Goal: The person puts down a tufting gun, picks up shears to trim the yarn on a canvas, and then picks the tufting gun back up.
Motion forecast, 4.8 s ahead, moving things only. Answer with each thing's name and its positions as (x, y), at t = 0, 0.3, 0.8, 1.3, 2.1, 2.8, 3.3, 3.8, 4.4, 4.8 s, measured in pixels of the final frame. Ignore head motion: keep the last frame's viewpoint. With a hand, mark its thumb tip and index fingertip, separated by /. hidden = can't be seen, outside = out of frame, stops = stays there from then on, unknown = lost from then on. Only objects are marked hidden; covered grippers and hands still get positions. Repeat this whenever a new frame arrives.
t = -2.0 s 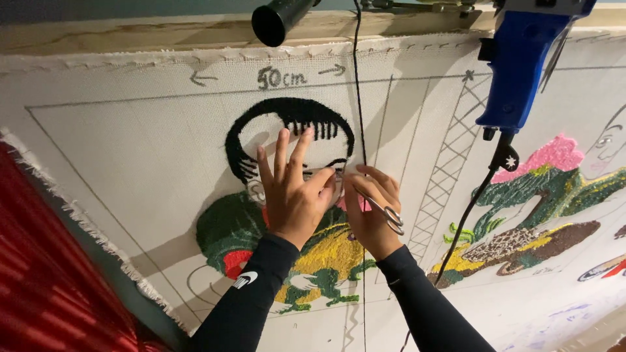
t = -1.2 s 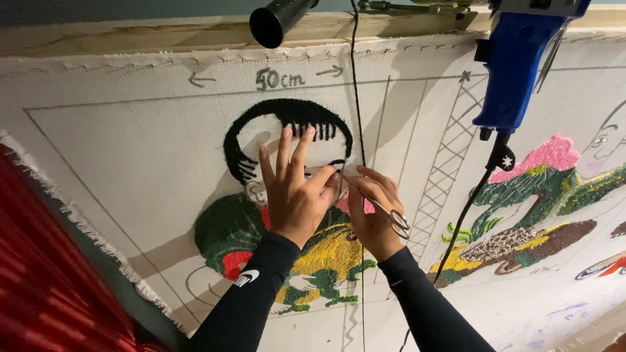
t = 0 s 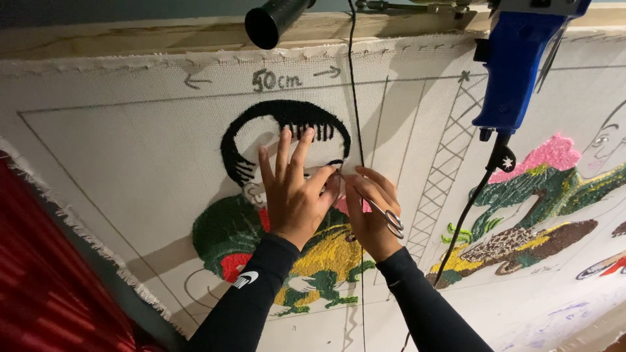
small silver scissors: (376, 206) (375, 207) (381, 208) (359, 208) (358, 218) (366, 217) (382, 213) (341, 206) (329, 201) (335, 200)
left hand: (332, 178)/(330, 170) (331, 177)/(330, 169) (334, 179)/(332, 170) (313, 202)/(291, 170) (298, 197)/(293, 186) (302, 207)/(301, 178) (296, 175)/(291, 161) (295, 176)/(291, 164) stops
right hand: (351, 187)/(350, 181) (350, 186)/(349, 179) (358, 190)/(354, 181) (365, 209)/(365, 191) (349, 194)/(347, 178) (358, 225)/(358, 209) (361, 204)/(350, 193) (318, 194)/(315, 180) (309, 188)/(307, 174) (312, 187)/(310, 175)

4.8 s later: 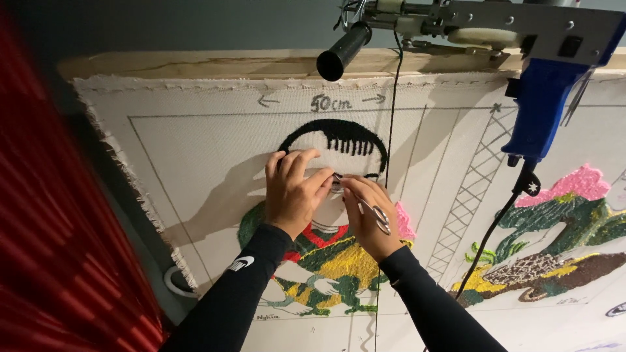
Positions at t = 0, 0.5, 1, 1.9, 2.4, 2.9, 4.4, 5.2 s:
small silver scissors: (367, 204) (362, 205) (366, 205) (373, 212) (366, 209) (417, 207) (403, 163) (404, 167)
left hand: (329, 180)/(328, 169) (328, 179)/(329, 168) (329, 180)/(330, 170) (331, 183)/(329, 175) (331, 182)/(330, 170) (334, 184)/(334, 176) (351, 190)/(369, 143) (336, 189)/(342, 144)
right hand: (347, 191)/(347, 181) (342, 191)/(341, 179) (347, 190)/(345, 179) (354, 197)/(353, 187) (349, 194)/(348, 182) (389, 186)/(379, 174) (373, 160)/(377, 162) (369, 164)/(380, 165)

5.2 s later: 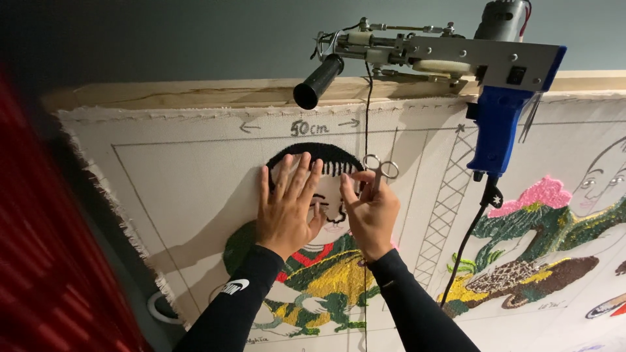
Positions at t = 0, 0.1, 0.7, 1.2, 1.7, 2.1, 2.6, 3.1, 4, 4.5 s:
small silver scissors: (378, 180) (376, 176) (373, 176) (375, 191) (351, 178) (367, 185) (370, 200) (412, 258) (418, 313) (423, 324)
left hand: (315, 204)/(318, 161) (313, 204)/(316, 161) (300, 215)/(297, 173) (298, 218)/(295, 175) (298, 223)/(298, 178) (301, 222)/(300, 181) (287, 222)/(281, 190) (270, 237)/(259, 195) (266, 247)/(265, 205) (263, 252)/(265, 210)
right hand: (345, 179)/(355, 180) (348, 177)/(354, 180) (343, 178)/(347, 183) (344, 192)/(348, 195) (341, 178)/(343, 175) (350, 182)/(364, 198) (348, 209)/(356, 213) (381, 263)/(379, 262) (404, 324)/(386, 319) (406, 323)/(394, 324)

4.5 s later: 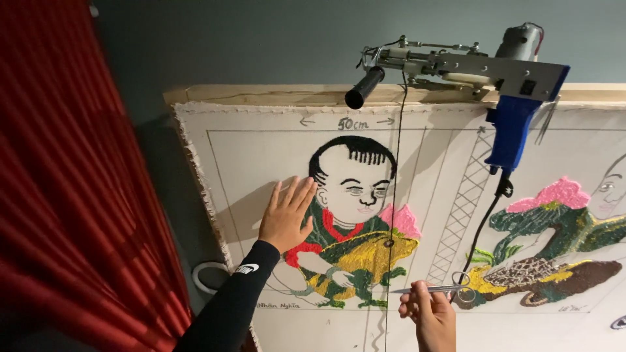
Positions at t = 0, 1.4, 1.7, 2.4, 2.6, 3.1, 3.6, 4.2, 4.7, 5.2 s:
small silver scissors: (438, 288) (344, 195) (336, 192) (337, 191) (342, 192) (343, 192) (340, 193) (338, 192) (339, 192) (343, 192)
left hand: (310, 217)/(314, 183) (317, 208)/(306, 173) (318, 207)/(314, 173) stops
right hand: (423, 286)/(413, 287) (330, 184)/(328, 175) stops

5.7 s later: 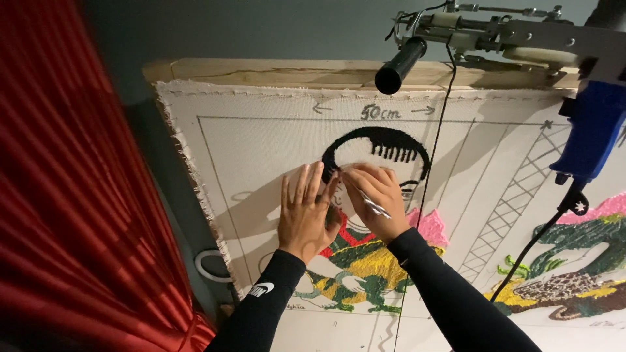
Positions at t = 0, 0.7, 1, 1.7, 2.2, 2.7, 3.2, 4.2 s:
small silver scissors: (367, 198) (366, 197) (364, 199) (374, 199) (380, 197) (379, 201) (367, 222) (353, 219)
left hand: (338, 213)/(336, 172) (339, 215)/(336, 171) (342, 215)/(337, 172) (341, 213)/(338, 171) (342, 212)/(339, 170) (335, 210)/(339, 169) (319, 214)/(317, 176) (320, 227)/(323, 188)
right hand: (349, 183)/(346, 171) (347, 184)/(346, 173) (350, 182)/(349, 172) (353, 183)/(352, 172) (357, 183)/(357, 173) (357, 186)/(357, 177) (347, 205)/(344, 194) (339, 205)/(337, 190)

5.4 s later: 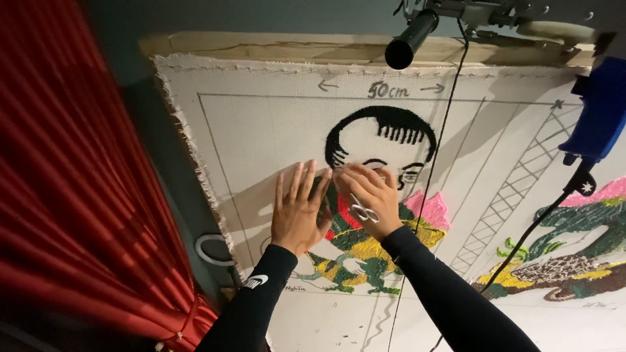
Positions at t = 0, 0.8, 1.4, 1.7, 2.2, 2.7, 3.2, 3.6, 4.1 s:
small silver scissors: (356, 202) (358, 200) (354, 199) (359, 201) (362, 199) (365, 201) (367, 206) (357, 201) (371, 203)
right hand: (347, 191)/(339, 174) (344, 187)/(338, 170) (344, 185)/(338, 170) (343, 185)/(340, 175) (346, 183)/(343, 173) (348, 185)/(346, 177) (350, 187)/(346, 179) (343, 185)/(339, 173) (354, 180)/(351, 175)

